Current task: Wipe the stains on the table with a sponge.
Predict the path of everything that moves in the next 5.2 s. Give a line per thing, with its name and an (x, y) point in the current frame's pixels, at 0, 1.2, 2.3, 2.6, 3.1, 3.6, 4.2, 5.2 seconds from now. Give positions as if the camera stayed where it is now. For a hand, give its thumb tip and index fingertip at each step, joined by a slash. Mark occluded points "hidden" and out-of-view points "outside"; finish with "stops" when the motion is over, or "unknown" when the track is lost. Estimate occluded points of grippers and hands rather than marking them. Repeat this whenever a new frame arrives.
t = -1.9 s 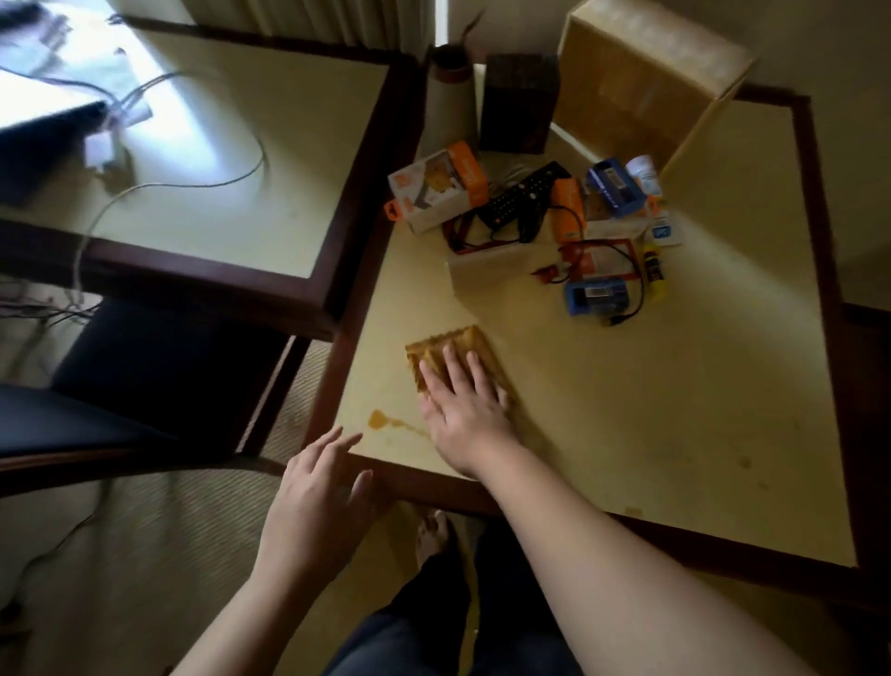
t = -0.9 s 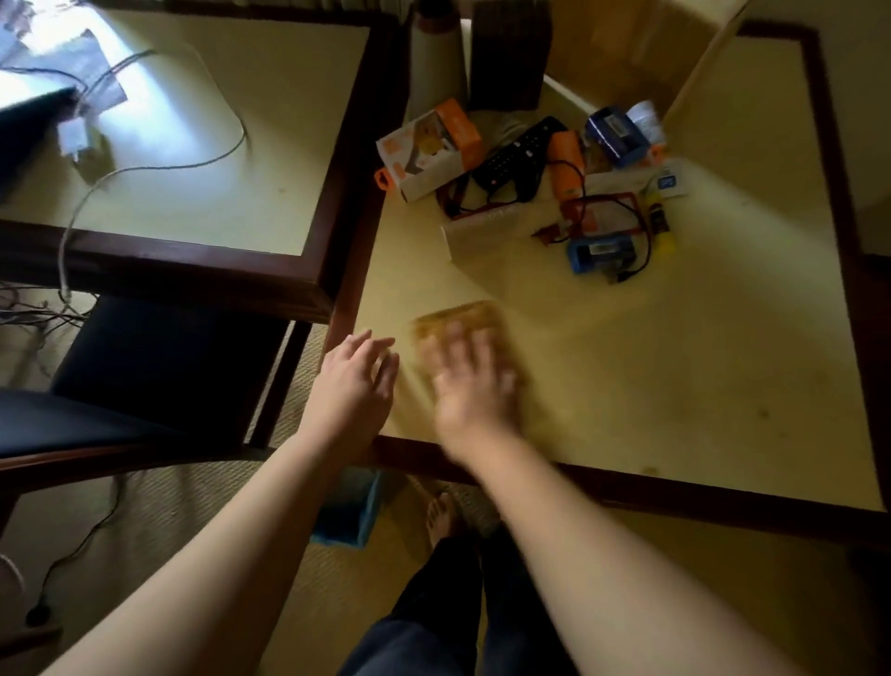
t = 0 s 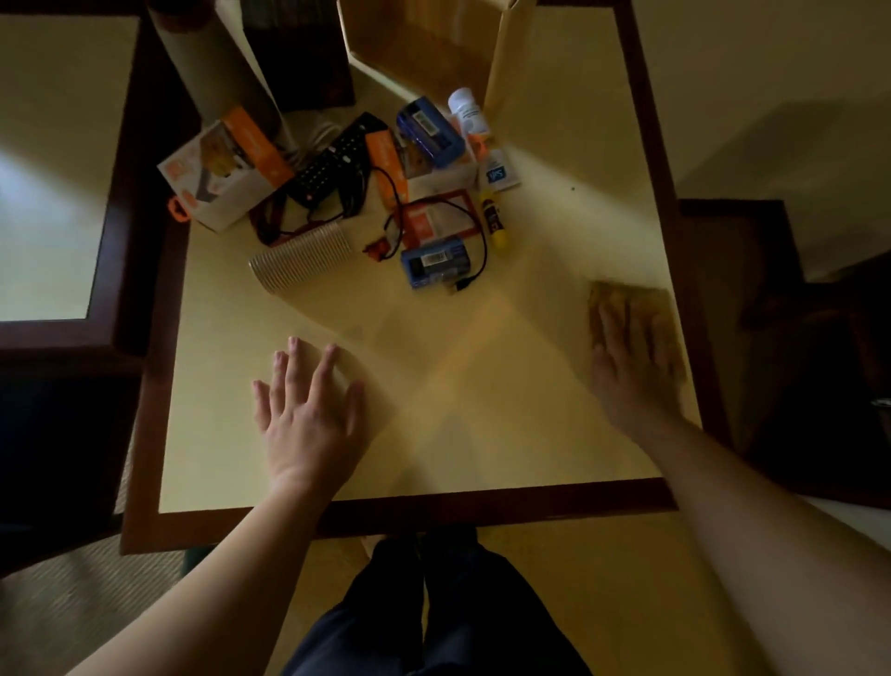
yellow-brown sponge cloth: (633, 323) (567, 435) (573, 326) (674, 383) (628, 424) (212, 329) (175, 471) (530, 345)
left hand: (358, 384)/(328, 345) (359, 385)/(330, 346) (357, 387)/(328, 346) (356, 386)/(328, 347) (262, 464)/(238, 422) (207, 535)/(170, 484) (62, 498)/(46, 460) (339, 371)/(307, 333)
right hand: (599, 340)/(611, 299) (578, 494)/(536, 466) (548, 366)/(544, 322) (617, 393)/(649, 350) (573, 427)/(602, 389) (213, 372)/(181, 336) (187, 535)/(133, 524) (491, 377)/(492, 332)

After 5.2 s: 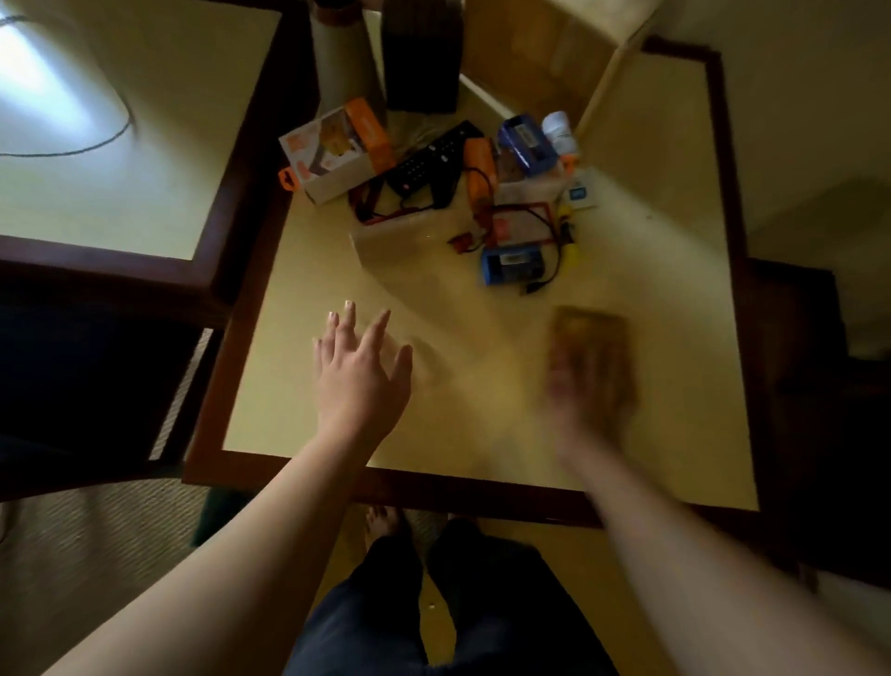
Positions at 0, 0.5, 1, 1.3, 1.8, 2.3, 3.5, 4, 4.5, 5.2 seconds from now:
yellow-brown sponge cloth: (592, 351) (674, 321) (633, 258) (693, 252) (704, 250) (681, 350) (300, 306) (244, 319) (330, 452) (715, 304)
left hand: (410, 344)/(384, 306) (474, 343)/(434, 308) (470, 342)/(436, 306) (469, 344)/(436, 309) (468, 344)/(433, 311) (463, 346)/(436, 312) (265, 495)/(264, 453) (111, 413)/(100, 380) (247, 361)/(232, 328) (461, 332)/(426, 299)
right hand: (548, 377)/(554, 335) (647, 354)/(649, 311) (626, 300)/(614, 264) (691, 287)/(672, 251) (670, 273)/(667, 237) (628, 363)/(646, 323) (294, 348)/(268, 312) (250, 375)/(207, 339) (366, 503)/(311, 481) (708, 330)/(698, 292)

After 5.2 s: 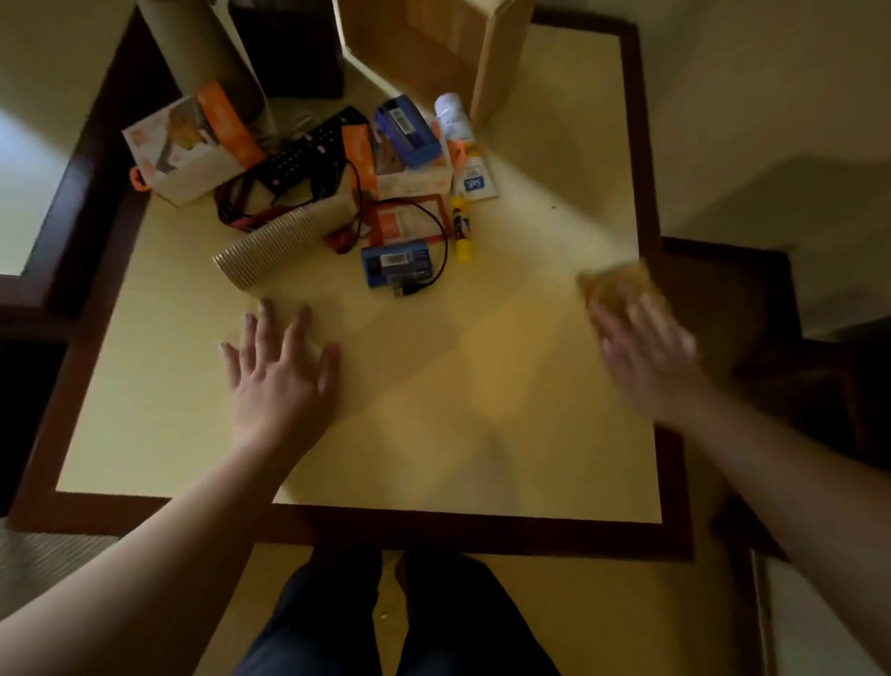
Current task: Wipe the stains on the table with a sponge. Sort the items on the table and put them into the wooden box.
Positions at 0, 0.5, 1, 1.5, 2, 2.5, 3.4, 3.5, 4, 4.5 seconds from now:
yellow-brown sponge cloth: (622, 300) (585, 233) (580, 79) stops
open wooden box: (429, 49) (429, 49) (429, 49) (429, 49) outside outside (375, 373) (377, 373) (376, 363) (376, 363)
orange and white carton with hang tab: (192, 144) (192, 144) (192, 144) (192, 144) (192, 144) (192, 144) (192, 144) (192, 144) (205, 129) (201, 134)
left hand: (334, 345)/(299, 308) (333, 341)/(300, 308) (333, 351)/(300, 310) (328, 201)/(316, 202) outside outside (263, 274)/(256, 279) (220, 236)/(212, 255) (227, 185)/(176, 106) (199, 198)/(147, 65)
right hand: (609, 330)/(598, 288) (581, 273)/(559, 239) (539, 91)/(550, 51) (487, 133)/(518, 104) outside outside (505, 297)/(499, 322) stops

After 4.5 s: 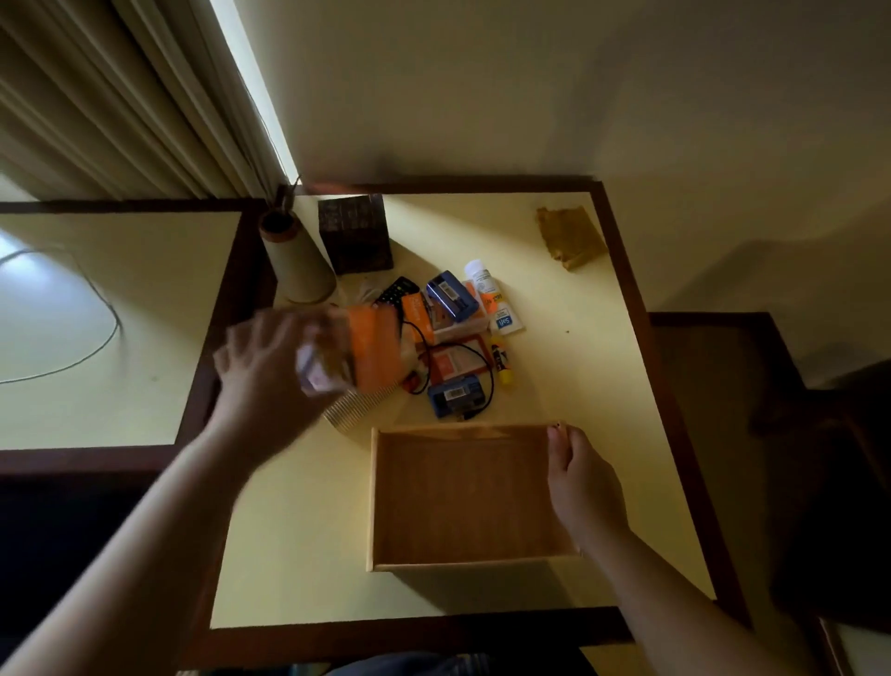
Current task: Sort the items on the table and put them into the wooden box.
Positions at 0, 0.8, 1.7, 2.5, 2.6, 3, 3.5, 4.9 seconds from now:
orange and white carton with hang tab: (348, 350) (430, 503) (428, 491) (428, 506) stops
orange and white carton: (443, 315) (443, 315) (443, 315) (443, 315) (443, 315) (443, 315) (444, 304) (483, 506)
blue pack with barcode: (451, 295) (451, 295) (451, 295) (446, 298) (445, 317) (453, 372) (446, 362) (446, 362)
left hand: (347, 390)/(319, 317) (411, 523)/(467, 490) (454, 508)/(458, 466) (422, 437)/(402, 401) (422, 440)/(404, 407) (421, 443)/(404, 415) (418, 443)/(404, 417) (411, 439)/(404, 418)
right hand: (553, 427)/(549, 439) (557, 430)/(552, 439) (550, 427)/(550, 438) (446, 322)/(455, 301) (447, 342)/(447, 317) (459, 371)/(455, 353) (444, 334)/(436, 285) (492, 513)/(438, 507)

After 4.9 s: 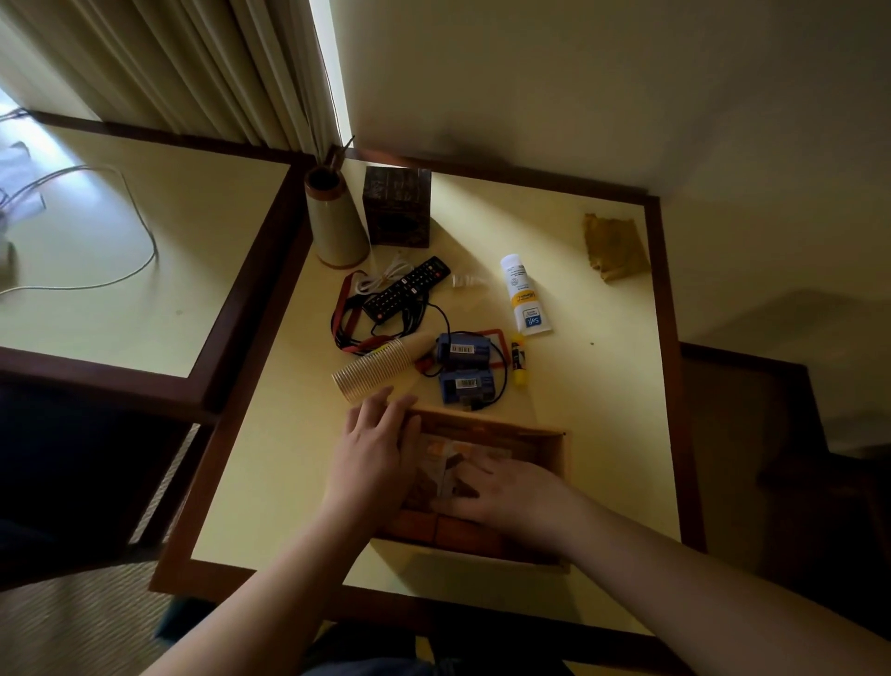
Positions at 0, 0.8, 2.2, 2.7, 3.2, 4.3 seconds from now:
white tube with blue label: (525, 295) (522, 291) (532, 492) (519, 452) hidden (525, 485)
right hand: (482, 508)/(429, 490) (514, 287)/(526, 283) (531, 467)/(526, 454) (516, 499)/(516, 443) (512, 494)/(506, 452) (515, 369)/(529, 373)

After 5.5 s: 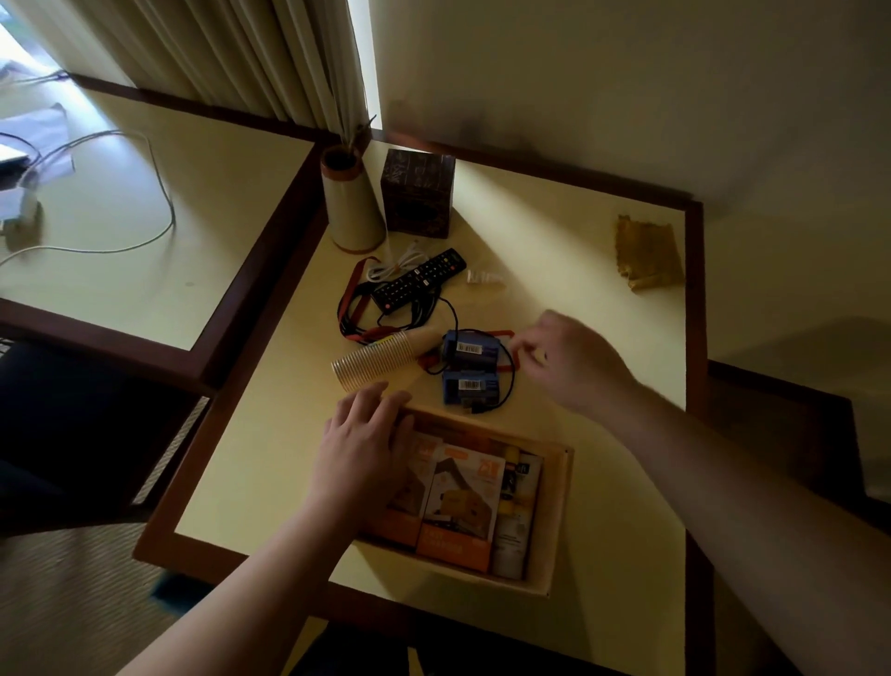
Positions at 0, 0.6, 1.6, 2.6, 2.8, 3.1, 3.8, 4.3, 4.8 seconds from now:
blue pack with barcode: (471, 350) (471, 350) (471, 350) (465, 348) (471, 350) (508, 354) (535, 473) (518, 472) (525, 479)
small clear bottle: (484, 277) (489, 296) (500, 559) stops
left hand: (410, 418)/(405, 396) (410, 417)/(407, 397) (410, 420)/(406, 396) (407, 415)/(404, 394) (407, 415)/(404, 393) (409, 420)/(406, 394) (422, 436)/(418, 400) stops
right hand: (523, 352)/(511, 347) (484, 301)/(491, 293) (506, 576)/(489, 548) (464, 364)/(468, 334) (477, 368)/(476, 337) (500, 372)/(522, 344) (517, 471)/(539, 465) (511, 494)/(509, 470) (529, 530)/(529, 484)

